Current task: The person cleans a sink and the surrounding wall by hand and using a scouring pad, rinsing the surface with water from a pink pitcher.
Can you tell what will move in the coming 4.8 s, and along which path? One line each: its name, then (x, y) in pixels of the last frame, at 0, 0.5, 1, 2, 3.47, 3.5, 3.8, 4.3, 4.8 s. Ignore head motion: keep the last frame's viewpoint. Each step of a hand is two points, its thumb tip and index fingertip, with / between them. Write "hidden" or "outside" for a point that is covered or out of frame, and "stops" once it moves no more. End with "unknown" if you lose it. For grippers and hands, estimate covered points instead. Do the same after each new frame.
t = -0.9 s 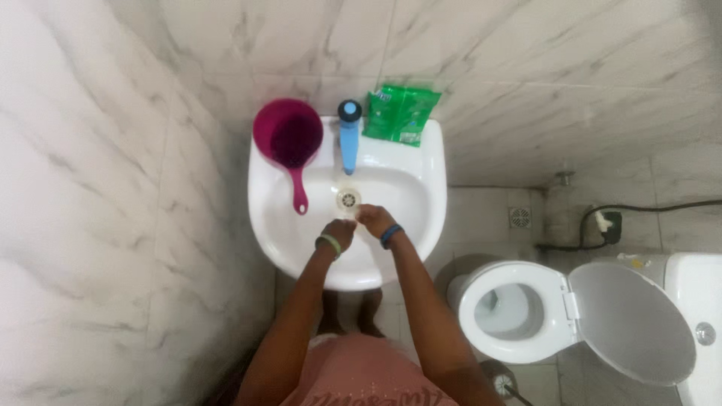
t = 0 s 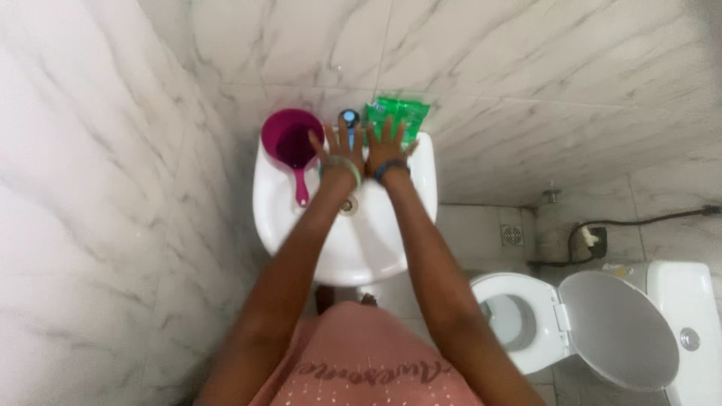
left hand: (365, 163)/(355, 127) (359, 139)/(354, 69) (368, 128)/(362, 79) (357, 124)/(362, 94) (365, 121)/(356, 99) (365, 122)/(356, 99) (362, 123)/(356, 98) stops
right hand: (356, 162)/(370, 122) (353, 129)/(369, 77) (362, 128)/(371, 84) (366, 121)/(369, 96) (371, 122)/(372, 104) (372, 122)/(372, 107) (369, 122)/(371, 108) (370, 123)/(368, 113) (369, 123)/(370, 104)

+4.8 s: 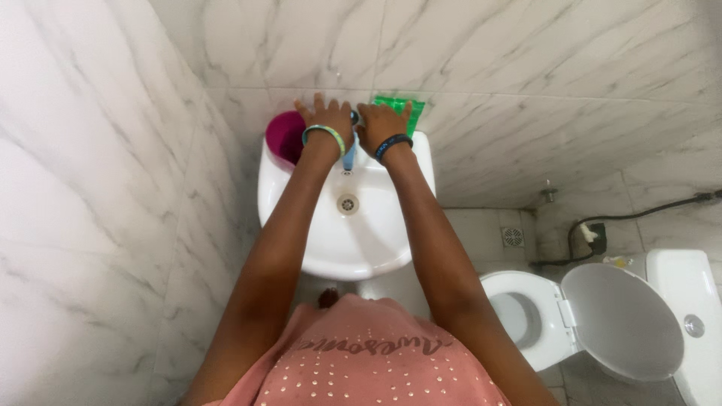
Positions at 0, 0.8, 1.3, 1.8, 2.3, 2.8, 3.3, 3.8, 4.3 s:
left hand: (350, 132)/(344, 104) (342, 114)/(340, 111) (347, 125)/(343, 112) (347, 134)/(339, 87) (350, 136)/(340, 107) (342, 133)/(338, 117) stops
right hand: (359, 128)/(359, 110) (364, 119)/(360, 118) (357, 130)/(354, 110) (352, 135)/(351, 94) (349, 135)/(352, 99) (350, 130)/(354, 116) stops

